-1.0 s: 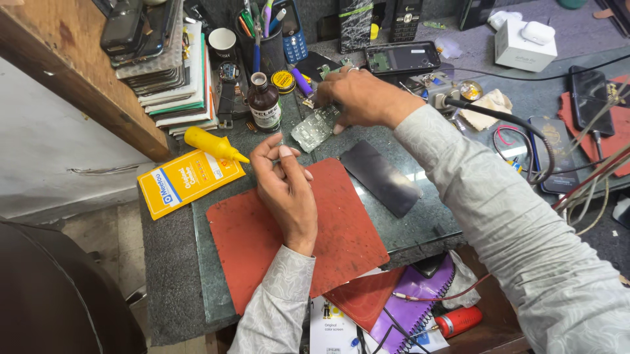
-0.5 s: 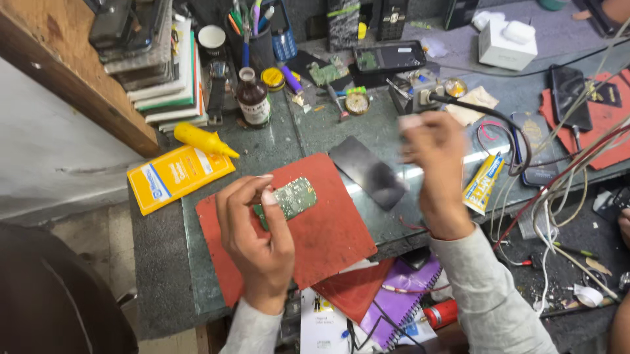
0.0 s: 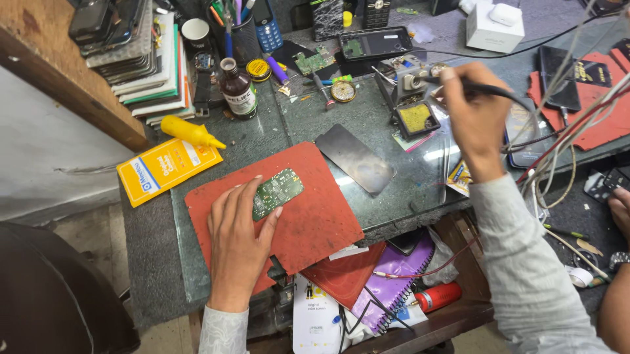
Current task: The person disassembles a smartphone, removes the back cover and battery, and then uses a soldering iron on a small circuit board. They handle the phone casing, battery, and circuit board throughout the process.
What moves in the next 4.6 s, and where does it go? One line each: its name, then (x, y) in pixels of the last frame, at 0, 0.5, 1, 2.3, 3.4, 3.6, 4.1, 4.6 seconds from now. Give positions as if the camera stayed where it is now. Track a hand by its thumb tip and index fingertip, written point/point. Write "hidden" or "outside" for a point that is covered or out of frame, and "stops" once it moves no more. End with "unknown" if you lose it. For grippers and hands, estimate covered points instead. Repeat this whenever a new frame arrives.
small green circuit board: (275, 194) (271, 196) (273, 196) (289, 206) (291, 202) (295, 203) stops
black corded soldering iron: (467, 87) (366, 226) (358, 231) (444, 151) (383, 207) (370, 212) (367, 210) (363, 214)
left hand: (280, 212)/(258, 178) (280, 213)/(256, 179) (280, 214)/(258, 183) (290, 227)/(273, 188) (295, 225)/(281, 183) (298, 224)/(285, 181) (300, 230)/(288, 193) (298, 230)/(290, 196)
right hand: (446, 72)/(444, 79) (350, 218)/(342, 201) (344, 226)/(343, 209) (422, 136)/(422, 118) (357, 193)/(348, 180) (347, 203)/(341, 189) (342, 203)/(340, 193) (339, 207)/(335, 193)

